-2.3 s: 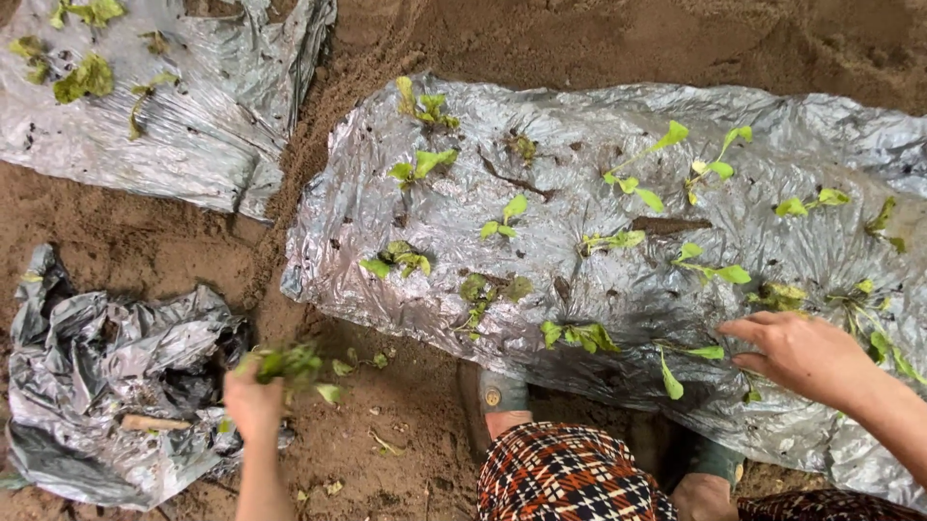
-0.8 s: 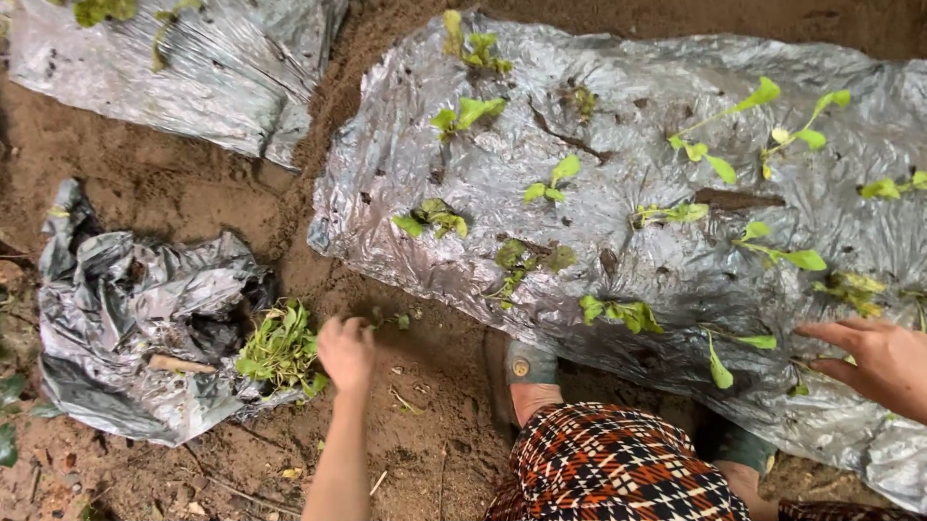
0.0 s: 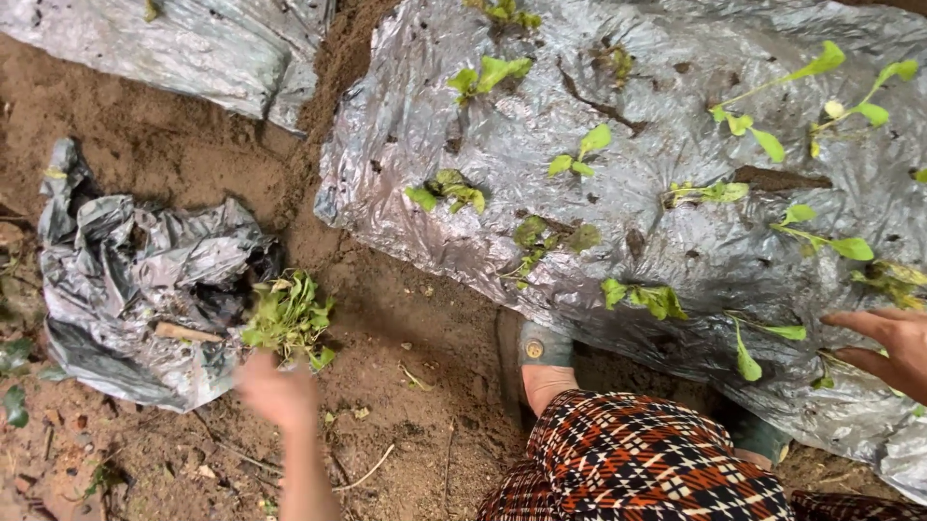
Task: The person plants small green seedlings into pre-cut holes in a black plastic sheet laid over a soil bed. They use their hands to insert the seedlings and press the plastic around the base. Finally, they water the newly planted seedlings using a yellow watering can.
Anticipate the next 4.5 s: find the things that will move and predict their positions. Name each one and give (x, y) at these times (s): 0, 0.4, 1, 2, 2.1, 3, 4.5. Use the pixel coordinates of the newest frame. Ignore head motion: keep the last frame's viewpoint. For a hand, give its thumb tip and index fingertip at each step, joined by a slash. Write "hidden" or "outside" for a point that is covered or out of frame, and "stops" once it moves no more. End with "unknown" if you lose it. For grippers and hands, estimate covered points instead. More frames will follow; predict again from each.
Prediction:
thin pale green seedling stem: (414, 378) (422, 386) (383, 390) hidden hidden hidden hidden
left hand: (289, 346)/(273, 351) (418, 387)/(416, 392) (370, 377)/(367, 379) (246, 107)/(221, 85) (258, 49)/(241, 31) outside outside
right hand: (834, 354)/(822, 314) (838, 350)/(824, 311) (842, 351)/(833, 310) (811, 301)/(781, 249) (803, 254)/(773, 206) outside outside

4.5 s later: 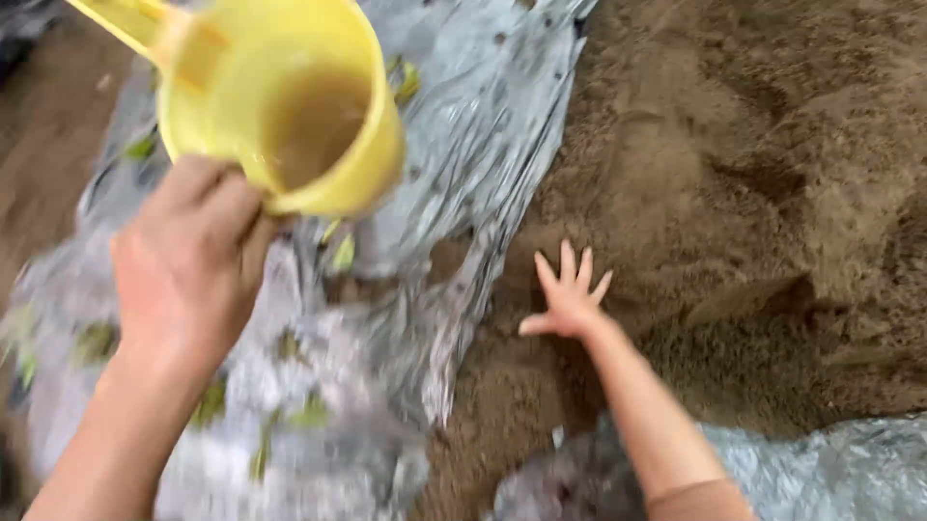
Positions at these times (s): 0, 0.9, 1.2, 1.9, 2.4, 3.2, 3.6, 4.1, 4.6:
yellow plastic water dipper: (275, 101) outside outside outside outside outside outside outside outside
left hand: (275, 203)/(256, 214) outside outside outside outside outside outside outside outside
right hand: (524, 333)/(540, 256) outside outside outside outside outside outside outside outside

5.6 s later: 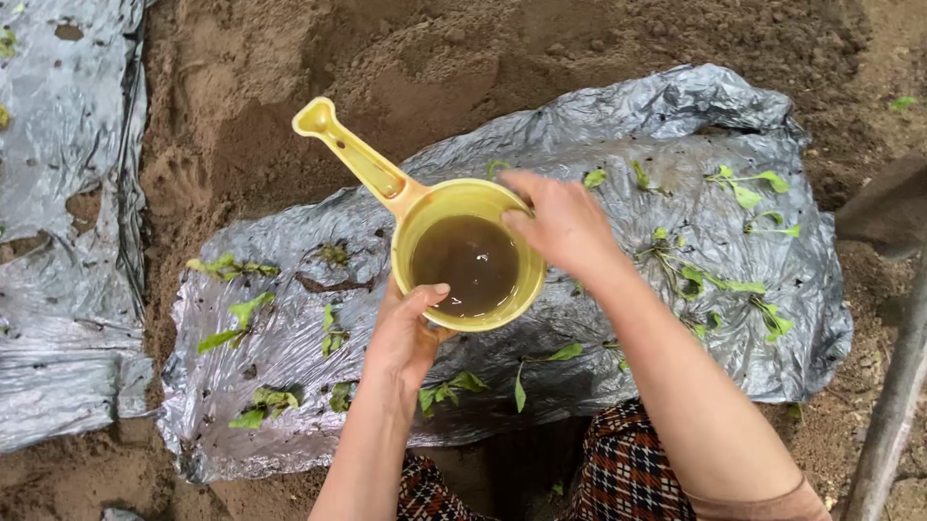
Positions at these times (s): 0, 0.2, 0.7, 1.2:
yellow plastic water dipper: (466, 253) (461, 259) (450, 266) (448, 268)
left hand: (451, 288)/(415, 246) (446, 296)/(406, 248) (428, 309)/(371, 260) (420, 308)/(364, 258)
right hand: (505, 216)/(500, 190) (443, 230)/(451, 226) (419, 273)/(435, 287) (426, 273)/(429, 269)

